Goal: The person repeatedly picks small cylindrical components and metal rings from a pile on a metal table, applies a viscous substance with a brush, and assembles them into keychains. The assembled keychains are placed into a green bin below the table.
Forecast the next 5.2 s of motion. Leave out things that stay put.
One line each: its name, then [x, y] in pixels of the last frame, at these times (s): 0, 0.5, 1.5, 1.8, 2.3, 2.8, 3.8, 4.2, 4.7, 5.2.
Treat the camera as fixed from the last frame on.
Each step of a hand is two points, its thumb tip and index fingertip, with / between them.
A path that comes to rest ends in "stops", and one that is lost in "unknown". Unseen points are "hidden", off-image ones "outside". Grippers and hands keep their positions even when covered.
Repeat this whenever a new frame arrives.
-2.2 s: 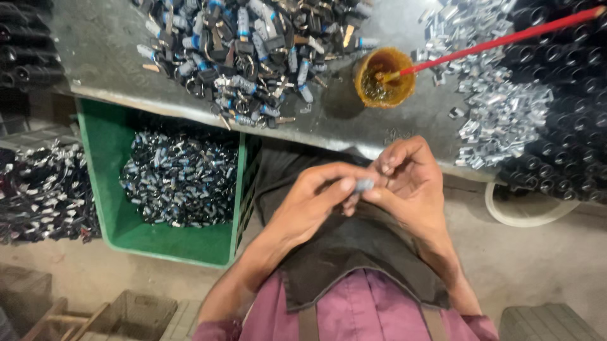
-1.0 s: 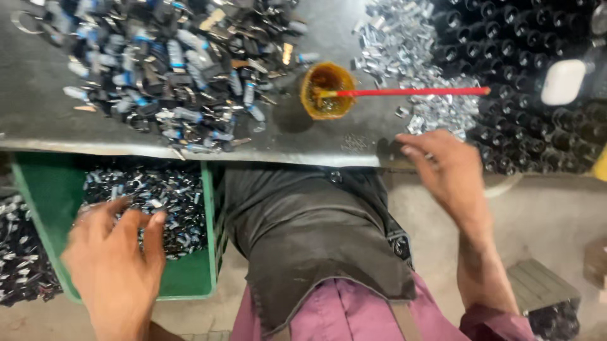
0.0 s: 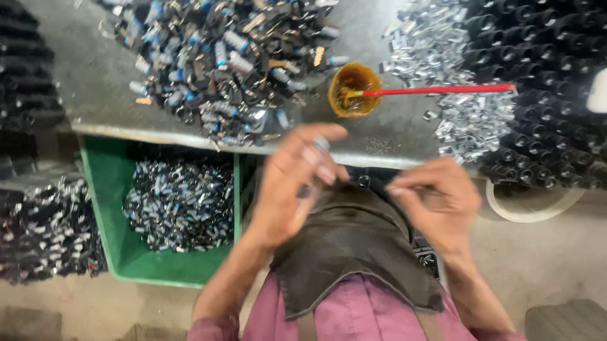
red-handled paintbrush: [429, 90] [429, 90] [453, 112] [429, 96] stops
grey and blue lock cylinder with keys: [319, 149] [342, 169] [330, 118] [311, 141] hidden hidden hidden hidden hidden hidden
grey and blue lock cylinder with keys: [282, 118] [282, 118] [282, 118] [282, 118] [285, 110] [262, 133] [348, 142] [337, 136] [342, 169] [328, 150]
left hand: [317, 149]/[334, 133] [338, 178]/[347, 163] [314, 127]/[326, 122] [296, 144]/[310, 138] [294, 116]/[272, 120] [265, 129]/[277, 130] [355, 144]/[346, 145] [343, 141]/[337, 135] [337, 177]/[343, 169] [318, 160]/[323, 149]
right hand: [393, 186]/[399, 181] [354, 177]/[361, 168] [455, 105]/[451, 103] [423, 114]/[419, 106] [368, 152]/[368, 133] [352, 171]/[351, 162] [366, 160]/[366, 154] [365, 159]/[373, 158] [351, 177]/[357, 171] [402, 123]/[425, 97]

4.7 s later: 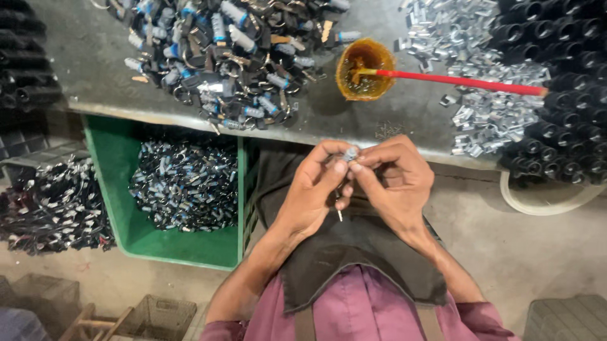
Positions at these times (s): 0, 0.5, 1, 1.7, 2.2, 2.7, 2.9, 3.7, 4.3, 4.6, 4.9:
red-handled paintbrush: [451, 81] [451, 81] [473, 104] [463, 64] [463, 64] [463, 64] [463, 64] [472, 81] [476, 106] [456, 54] [456, 54]
grey and blue lock cylinder with keys: [349, 156] [334, 136] [342, 104] hidden hidden hidden hidden hidden hidden hidden hidden
grey and blue lock cylinder with keys: [268, 105] [268, 105] [268, 105] [268, 105] [310, 109] [346, 151] [349, 152] [337, 103] [348, 108] [263, 176] hidden
left hand: [343, 165]/[350, 156] [324, 146]/[329, 134] [327, 114]/[340, 109] [268, 128]/[251, 128] [313, 113]/[312, 103] [340, 159]/[349, 149] [340, 161]/[350, 152] [325, 108]/[337, 105] [330, 115]/[344, 110] [272, 176]/[274, 152] [232, 166]/[230, 156]
right hand: [358, 165]/[365, 159] [417, 108]/[445, 80] [484, 100]/[481, 96] [346, 155]/[342, 131] [364, 157]/[360, 147] [356, 162]/[363, 154] [357, 162]/[363, 153] [460, 79]/[463, 71] [471, 97]/[471, 93] [416, 121]/[413, 106] [383, 141]/[383, 121]

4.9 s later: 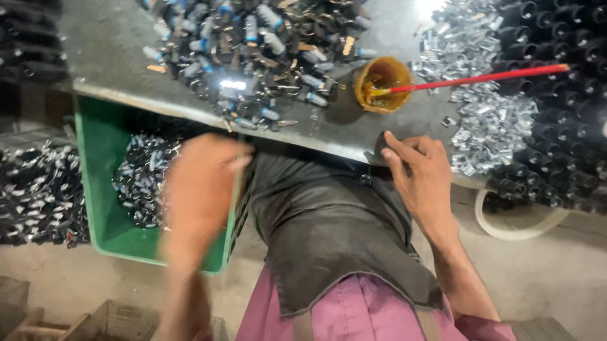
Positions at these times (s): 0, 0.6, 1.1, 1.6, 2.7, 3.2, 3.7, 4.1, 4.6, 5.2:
red-handled paintbrush: [469, 81] [469, 81] [469, 81] [469, 81] [469, 81] [479, 113] [457, 109] stops
grey and blue lock cylinder with keys: [317, 99] [317, 150] [281, 182] hidden hidden hidden hidden hidden hidden hidden
grey and blue lock cylinder with keys: [314, 82] [314, 82] [314, 82] [316, 95] [342, 166] [351, 107] [229, 199] hidden hidden hidden
left hand: [238, 164]/[237, 155] [317, 147]/[321, 138] [292, 176]/[291, 166] [304, 100]/[300, 90] [332, 177]/[343, 161] [335, 116]/[346, 113] [237, 188]/[248, 190] [295, 146]/[297, 136] [328, 84]/[329, 78] [341, 164]/[354, 163]
right hand: [384, 155]/[386, 136] [363, 172]/[365, 165] [376, 168]/[384, 164] [386, 176]/[390, 172] [405, 148]/[432, 115] [486, 104]/[479, 101] [360, 167]/[365, 134] [316, 117]/[358, 67] [339, 161]/[347, 128] [379, 165]/[382, 159]

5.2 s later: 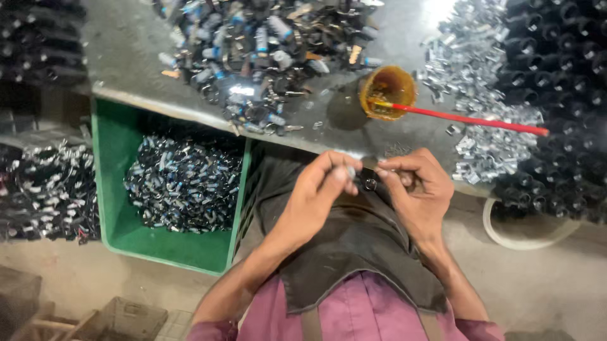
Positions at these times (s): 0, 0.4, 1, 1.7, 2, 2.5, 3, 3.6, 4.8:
red-handled paintbrush: [460, 118] [460, 118] [460, 118] [460, 118] [460, 113] [473, 122] [464, 115] stops
grey and blue lock cylinder with keys: [349, 173] [364, 187] [345, 170] [354, 174] [355, 127] [352, 130] hidden hidden hidden
grey and blue lock cylinder with keys: hidden hidden hidden hidden hidden hidden hidden [320, 95] [355, 170]
left hand: [345, 169]/[359, 168] [363, 190]/[365, 177] [333, 166]/[353, 165] [342, 180]/[352, 169] [343, 133]/[351, 127] [331, 136]/[345, 129] [228, 148]/[192, 123] [341, 90]/[264, 49] [346, 178]/[355, 165]
right hand: [383, 170]/[387, 165] [386, 171]/[390, 171] [360, 181]/[369, 177] [393, 171]/[421, 141] [459, 119]/[462, 110] [469, 128]/[470, 122] [387, 164]/[389, 145] [385, 172]/[382, 165] [361, 179]/[371, 172]

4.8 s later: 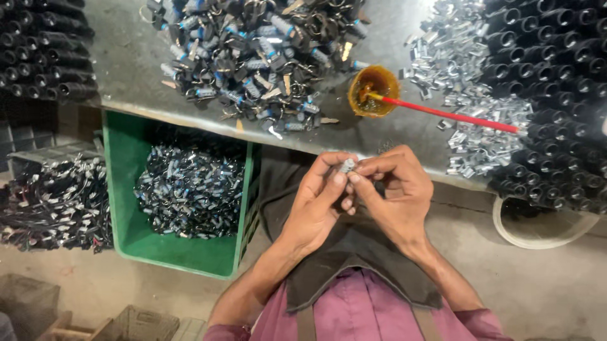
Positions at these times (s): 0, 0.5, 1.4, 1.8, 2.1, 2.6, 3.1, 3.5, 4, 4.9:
grey and blue lock cylinder with keys: [347, 168] [342, 160] [278, 169] hidden hidden hidden hidden hidden hidden hidden
grey and blue lock cylinder with keys: hidden hidden hidden hidden hidden [263, 84] [273, 97] [306, 135] hidden hidden
grey and blue lock cylinder with keys: hidden hidden hidden hidden hidden [268, 133] [286, 128] [320, 157] [350, 151] [342, 160]
left hand: [340, 176]/[349, 164] [331, 172]/[338, 158] [272, 168]/[294, 153] [264, 152]/[266, 137] [303, 110]/[309, 99] [251, 87]/[277, 90] [258, 93]/[290, 84] [307, 134]/[325, 125] [298, 129]/[287, 94] [333, 169]/[341, 154]
right hand: [355, 177]/[364, 169] [405, 150]/[441, 115] [420, 141]/[420, 128] [386, 156]/[388, 139] [359, 169]/[362, 147] [374, 163]/[378, 164] [340, 173]/[342, 168] [331, 168]/[329, 160] [365, 156]/[371, 151] [348, 170]/[354, 165]

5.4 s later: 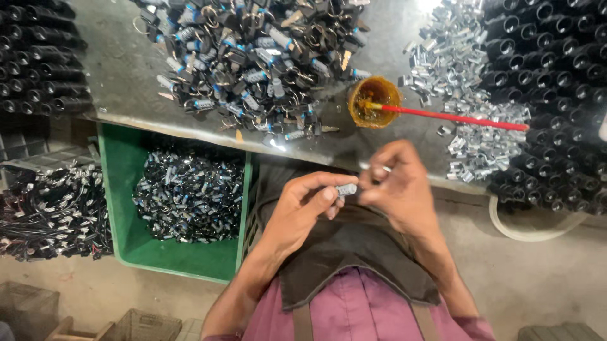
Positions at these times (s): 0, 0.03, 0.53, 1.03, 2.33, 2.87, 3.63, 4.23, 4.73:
red-handled paintbrush: [446, 117] [446, 117] [465, 131] [450, 116] stops
grey and blue lock cylinder with keys: [345, 190] [344, 186] [343, 125] [256, 199] hidden hidden hidden hidden hidden
grey and blue lock cylinder with keys: hidden hidden hidden hidden [341, 173] [348, 148] hidden hidden hidden
grey and blue lock cylinder with keys: hidden hidden hidden hidden hidden hidden [305, 116] [304, 103] [316, 134]
left hand: [335, 188]/[349, 177] [332, 188]/[345, 175] [329, 132]/[341, 127] [254, 198]/[265, 192] [357, 183]/[359, 181] [349, 154]/[342, 146] [308, 128]/[295, 124] [289, 99]/[302, 86] [304, 129]/[322, 122]
right hand: [367, 188]/[388, 158] [378, 181]/[398, 147] [478, 127]/[474, 122] [416, 156]/[414, 144] [366, 186]/[373, 181] [370, 172]/[376, 167] [374, 180]/[379, 181] [370, 174]/[374, 168] [348, 171]/[353, 163]

